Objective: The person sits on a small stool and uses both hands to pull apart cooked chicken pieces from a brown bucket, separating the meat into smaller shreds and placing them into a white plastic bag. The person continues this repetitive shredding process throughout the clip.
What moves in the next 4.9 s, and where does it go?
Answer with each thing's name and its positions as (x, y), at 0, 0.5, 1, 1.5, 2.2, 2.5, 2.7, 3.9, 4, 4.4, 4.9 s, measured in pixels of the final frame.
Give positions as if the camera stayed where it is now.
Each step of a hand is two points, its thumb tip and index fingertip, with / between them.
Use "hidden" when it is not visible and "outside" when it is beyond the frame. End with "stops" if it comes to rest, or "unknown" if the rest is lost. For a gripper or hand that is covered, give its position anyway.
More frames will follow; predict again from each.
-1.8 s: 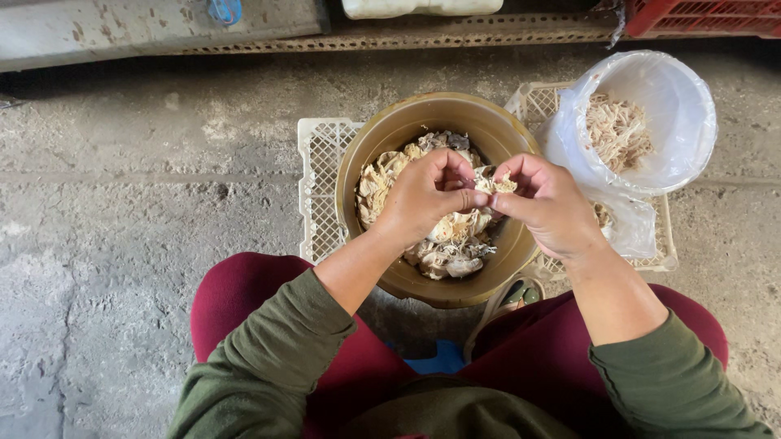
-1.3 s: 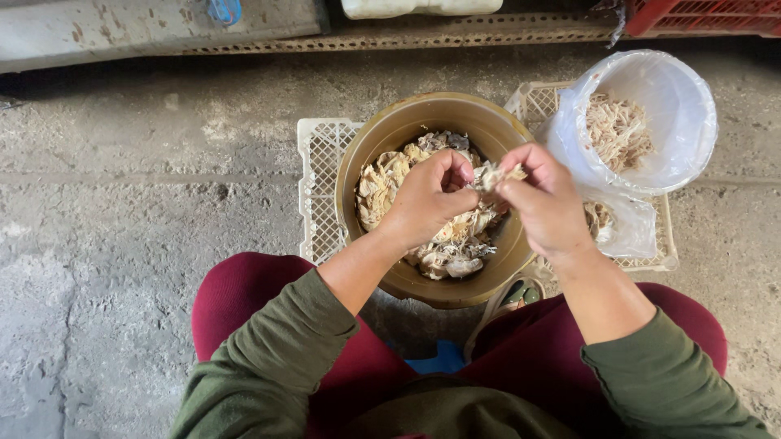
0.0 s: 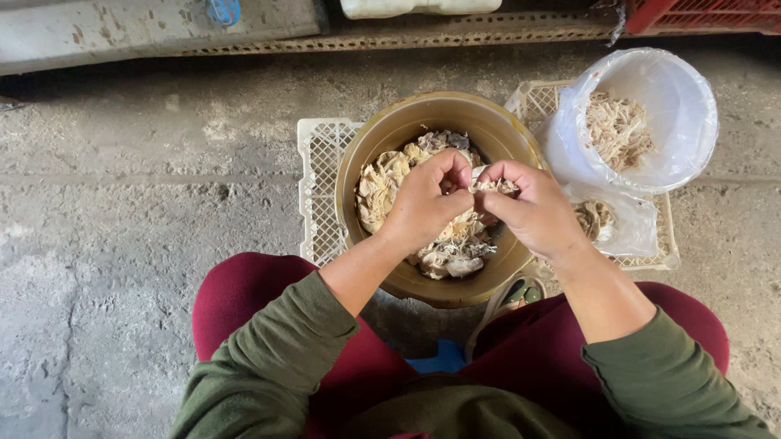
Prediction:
partly shredded chicken piece: (493, 187) (490, 200) (508, 185) (644, 120) hidden hidden hidden hidden hidden hidden hidden
pale cooked chicken chunk: hidden hidden hidden hidden hidden (434, 208) (436, 196) (466, 180) (472, 184) stops
left hand: (467, 197)/(462, 188) (489, 201)/(493, 194) (503, 189)/(512, 179) (436, 234)/(444, 206) (423, 226)/(424, 201) (437, 223)/(432, 202) (441, 214)/(446, 195) (456, 193)/(466, 169) (467, 204)/(474, 177) (462, 188)/(473, 169) (470, 187)/(463, 179)
right hand: (484, 198)/(481, 191) (508, 164)/(484, 176) (522, 158)/(505, 167) (688, 110)/(686, 97) (558, 169)/(543, 157) (482, 207)/(475, 189) (477, 207)/(471, 182) (481, 198)/(486, 174) (478, 208)/(484, 182) (509, 176)/(506, 157) (503, 198)/(506, 180)

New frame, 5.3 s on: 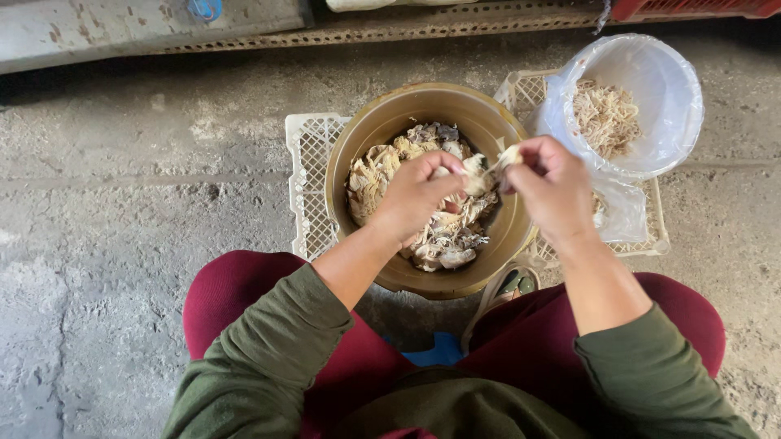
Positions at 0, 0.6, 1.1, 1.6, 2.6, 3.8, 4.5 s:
right hand: (512, 169)/(508, 157) (502, 181)/(502, 174) (488, 194)/(488, 180) (496, 183)/(489, 165) (479, 194)/(484, 186) (502, 175)/(497, 172) (504, 173)/(498, 169)

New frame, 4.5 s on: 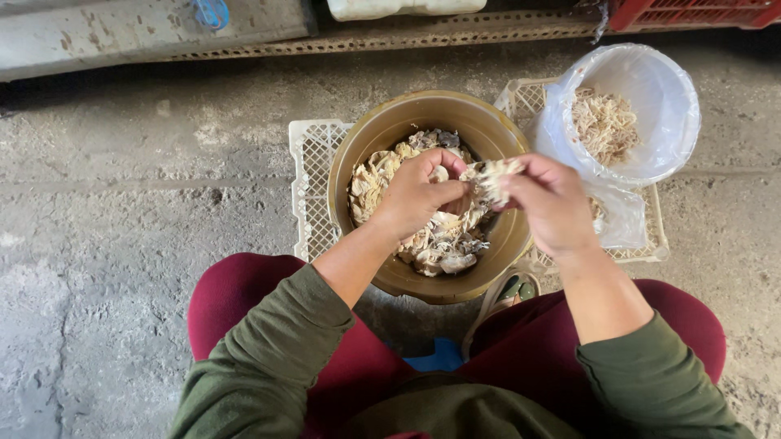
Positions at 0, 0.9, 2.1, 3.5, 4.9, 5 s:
handful of chicken shreds: (499, 179) (499, 170) (501, 185) (511, 184) (505, 195) (514, 190)
left hand: (465, 185)/(463, 175) (470, 192)/(471, 171) (472, 195)/(475, 186) (469, 202)/(475, 184) (471, 207)/(472, 179) (473, 207)/(470, 183)
right hand: (502, 176)/(496, 172) (500, 185)/(496, 177) (485, 199)/(488, 187) (489, 186)/(493, 177) (487, 216)/(486, 191) (494, 205)/(496, 181)

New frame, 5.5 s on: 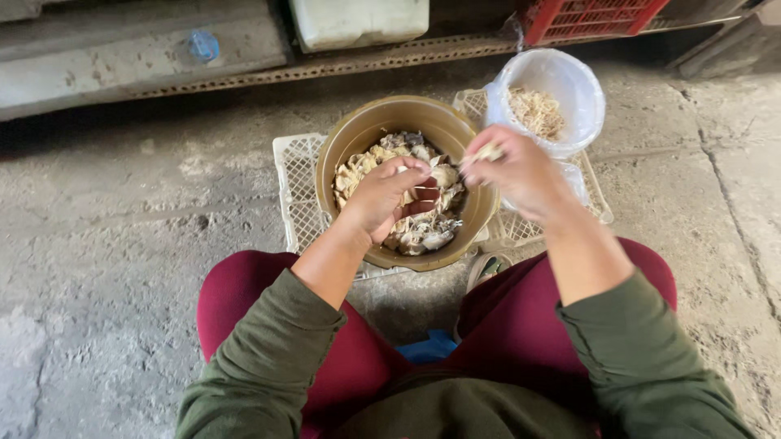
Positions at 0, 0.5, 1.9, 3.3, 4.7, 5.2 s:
pale cooked chicken chunk: (408, 179) (417, 190) (425, 164) (427, 171) stops
left hand: (423, 172)/(427, 169) (417, 193)/(426, 170) (425, 170)/(425, 161) (429, 174)/(430, 172) stops
right hand: (468, 168)/(470, 162) (629, 57)/(639, 37) (439, 171)/(433, 157) (441, 183)/(438, 167) (440, 181)/(438, 174) (442, 176)/(438, 170)

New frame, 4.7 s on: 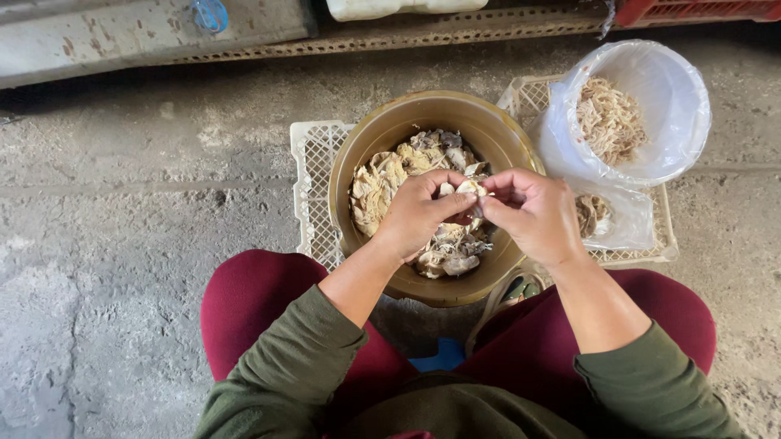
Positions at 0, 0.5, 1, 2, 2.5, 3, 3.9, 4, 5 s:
pale cooked chicken chunk: (466, 189) (469, 189) (480, 186) (473, 186) (479, 191) (473, 191) (478, 189) (481, 187) (491, 190)
left hand: (471, 195)/(474, 191) (473, 199)/(471, 193) (467, 199)/(472, 192) (474, 196)/(471, 191) (475, 197)/(476, 185) (477, 205)/(479, 189) (466, 195)/(481, 177) (465, 195)/(475, 175) (480, 197)/(481, 177)
right hand: (485, 200)/(484, 192) (488, 197)/(483, 188) (509, 184)/(504, 175) (491, 199)/(488, 192) (503, 201)/(494, 186) (495, 195)/(489, 190) (504, 187)/(496, 178) (515, 182)/(504, 179) (497, 194)/(489, 183)

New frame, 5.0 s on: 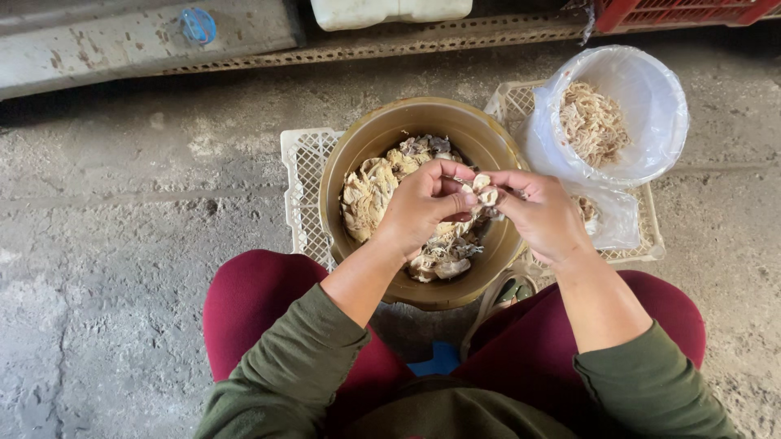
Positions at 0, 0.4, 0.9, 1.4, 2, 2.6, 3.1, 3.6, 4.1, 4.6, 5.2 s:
left hand: (472, 197)/(473, 178) (469, 192)/(475, 178) (470, 196)/(471, 186) (464, 199)/(468, 191) (473, 199)/(470, 188) (471, 211)/(468, 198) (472, 204)/(467, 195) (476, 204)/(466, 191) (477, 203)/(465, 187) (472, 204)/(461, 184) (475, 208)/(470, 202)
right hand: (488, 194)/(480, 183) (486, 195)/(484, 185) (488, 201)/(484, 198) (479, 205)/(475, 198) (493, 191)/(489, 190) (486, 208)/(481, 202) (501, 198)/(488, 191) (491, 199)/(486, 195) (510, 192)/(498, 182) (492, 202)/(488, 196) (489, 204)/(486, 200)

